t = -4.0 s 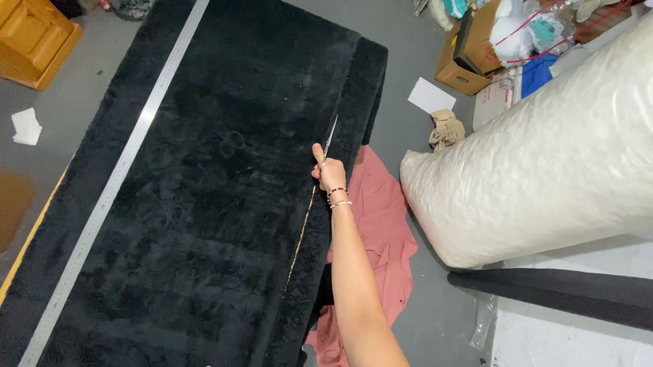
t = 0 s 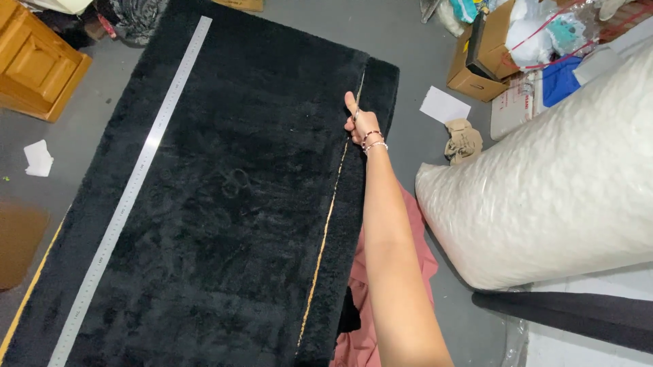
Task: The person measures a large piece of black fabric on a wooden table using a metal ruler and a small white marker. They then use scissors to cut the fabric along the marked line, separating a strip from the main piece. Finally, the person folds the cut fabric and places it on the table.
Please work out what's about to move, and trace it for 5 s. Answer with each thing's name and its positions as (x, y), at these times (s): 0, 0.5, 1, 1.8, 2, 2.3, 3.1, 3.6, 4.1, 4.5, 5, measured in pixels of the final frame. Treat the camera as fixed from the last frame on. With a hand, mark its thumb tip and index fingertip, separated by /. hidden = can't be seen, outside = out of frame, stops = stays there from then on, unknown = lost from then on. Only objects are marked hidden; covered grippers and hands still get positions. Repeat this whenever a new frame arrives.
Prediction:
metal scissors: (358, 101) (360, 113) (318, 305) outside outside outside outside outside outside outside outside
long black plush fabric remnant: (345, 214) (345, 214) (345, 214) (345, 214) (345, 214) outside outside outside outside (268, 267) (268, 267)
right hand: (346, 94)/(348, 125) (354, 100)/(348, 135) (301, 330)/(325, 348) outside outside outside outside outside outside outside outside

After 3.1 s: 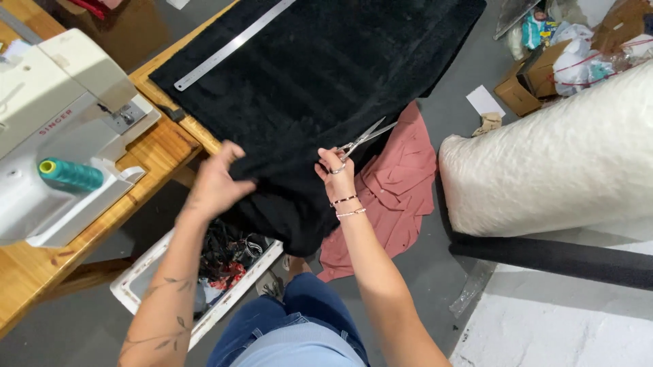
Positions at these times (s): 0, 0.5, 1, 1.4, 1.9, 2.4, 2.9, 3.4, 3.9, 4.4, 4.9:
metal scissors: (357, 144) (368, 210) (372, 256) (380, 245) (456, 231) (488, 125) (516, 25) outside outside outside outside
long metal ruler: (240, 40) (240, 40) (240, 40) (240, 40) (240, 40) (240, 40) (240, 40) (240, 40) (240, 40) (240, 40) (285, 61)
long black plush fabric remnant: (332, 138) (344, 147) (339, 155) (387, 250) stops
left hand: (257, 184)/(245, 156) (275, 199)/(281, 191) (289, 224)/(280, 197) (302, 259)/(304, 243) (398, 261)/(394, 255) (449, 157)/(448, 154) (499, 28)/(498, 24) (451, 11)/(449, 15) (440, 22)/(446, 27) outside outside
right hand: (316, 151)/(329, 153) (339, 208)/(344, 215) (346, 254)/(344, 264) (363, 254)/(366, 269) (456, 251)/(464, 256) (497, 142)/(493, 143) (530, 40)/(528, 36) outside outside outside outside

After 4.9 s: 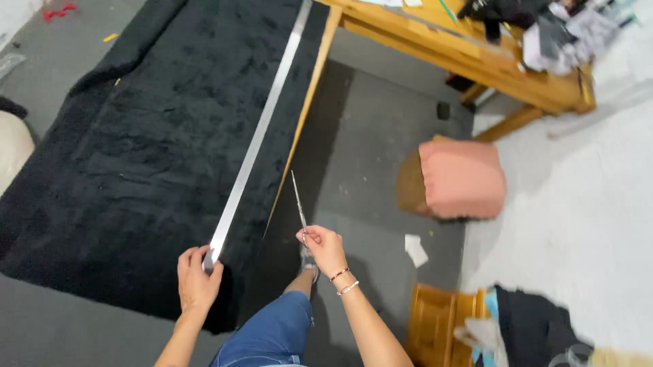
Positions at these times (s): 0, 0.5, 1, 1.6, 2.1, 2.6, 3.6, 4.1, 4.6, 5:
metal scissors: (301, 210) (346, 94) (374, 0) outside stops
long metal ruler: (262, 127) (258, 130) (265, 110) (322, 50) (345, 27) (384, 34) outside stops
black plush fabric panel: (173, 163) (173, 163) (173, 163) (173, 163) (173, 163) (173, 163) (173, 163) (214, 131) (212, 92) (203, 131)
left hand: (217, 264)/(210, 249) (263, 148)/(253, 140) (272, 111)/(264, 117) (322, 33)/(323, 41) outside (376, 15)/(373, 2) (345, 38)/(341, 37) (303, 66)/(297, 65) (266, 24)/(258, 46) (272, 45)/(264, 61)
right hand: (305, 236)/(299, 234) (350, 108)/(349, 108) (381, 7)/(380, 14) outside outside (414, 31)/(413, 24) (351, 14)/(348, 7) (307, 20)/(314, 18) (285, 47)/(280, 36) (246, 2)/(252, 13)

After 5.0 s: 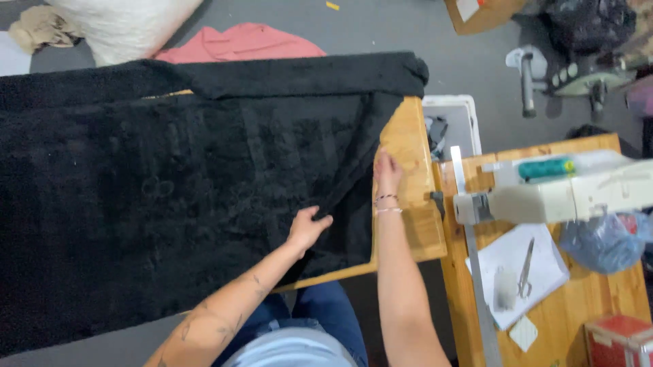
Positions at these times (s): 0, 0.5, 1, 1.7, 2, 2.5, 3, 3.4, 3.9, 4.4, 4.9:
short metal ruler: (490, 336) (490, 336) (490, 336) (490, 336) (490, 336) (490, 336) (490, 336) (490, 336) (490, 336) (490, 336) outside
black plush fabric panel: (184, 204) (181, 202) (104, 239) (89, 215) (63, 221) (52, 219) (62, 210) (76, 215) (108, 209) (192, 199) (225, 210)
left hand: (333, 216)/(320, 208) (350, 223)/(344, 217) (248, 279)/(249, 279) (52, 299)/(64, 296) (49, 307)/(56, 300) (11, 307)/(17, 302) (38, 329)/(44, 319) (48, 333)/(40, 335) (49, 331)/(13, 336) (212, 251)/(195, 220) (253, 251)/(241, 218)
right hand: (381, 149)/(382, 156) (386, 91)/(384, 102) (217, 70)/(226, 56) (47, 137)/(59, 129) (47, 123)/(61, 118) outside/(12, 132) (45, 186)/(50, 182) (186, 208)/(198, 185) (265, 232)/(280, 213) (430, 263)/(435, 257) (476, 328)/(488, 326)

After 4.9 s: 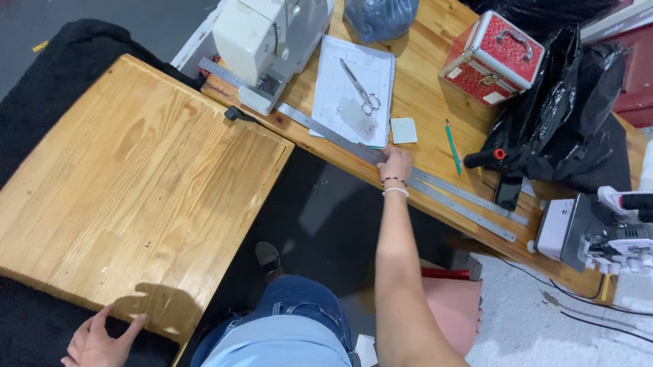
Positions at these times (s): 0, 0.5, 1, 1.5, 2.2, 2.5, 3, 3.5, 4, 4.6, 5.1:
short metal ruler: (442, 185) (454, 189) (458, 194) (456, 181) (365, 161) (84, 188) (54, 282) outside outside outside (131, 201)
left hand: (147, 316)/(110, 305) (166, 299)/(134, 288) (171, 305)/(145, 292) (170, 313)/(146, 300) (198, 298)/(179, 281) (209, 282)/(189, 259) outside outside outside outside outside
right hand: (378, 163)/(385, 152) (385, 167)/(387, 159) (385, 167)/(387, 162) (407, 144)/(403, 143) (315, 138)/(302, 126) (147, 148)/(139, 120) (142, 94)/(149, 86) (151, 260)/(153, 266) (152, 274)/(160, 271) (159, 268)/(165, 265) (265, 183)/(258, 183)

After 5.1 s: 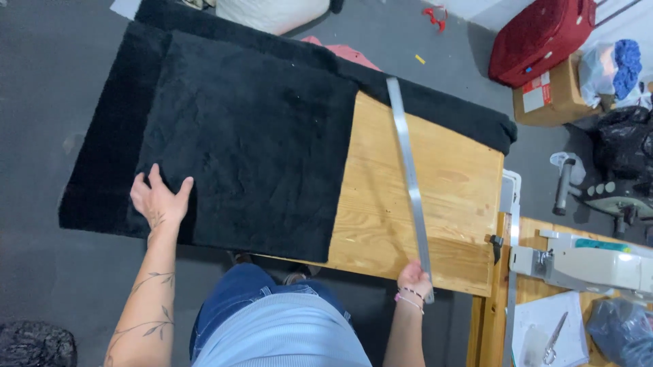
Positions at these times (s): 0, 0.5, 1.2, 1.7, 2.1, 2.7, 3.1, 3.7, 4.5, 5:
short metal ruler: (412, 189) (388, 147) (388, 147) (388, 147) (388, 147) (388, 147) (388, 147) (388, 147) (388, 147) (417, 208)
black plush fabric panel: (225, 145) (243, 155) (242, 156) (239, 164) (223, 149) (222, 151) (222, 153) (235, 149) stops
left hand: (190, 180)/(154, 165) (144, 199)/(143, 200) (158, 220)/(153, 223) (160, 223)/(160, 227) (153, 227)/(144, 230) (117, 221)/(120, 226) (111, 224)/(115, 228) (118, 147)/(114, 141) (175, 148)/(137, 126) (158, 137)/(133, 120)
right hand: (430, 270)/(425, 263) (405, 244)/(398, 246) (209, 95)/(192, 89) (201, 59)/(197, 56) (175, 23)/(170, 17) (165, 43)/(167, 40) (161, 43)/(160, 38) (148, 103)/(143, 96) (386, 213)/(396, 204) (414, 228)/(423, 225)

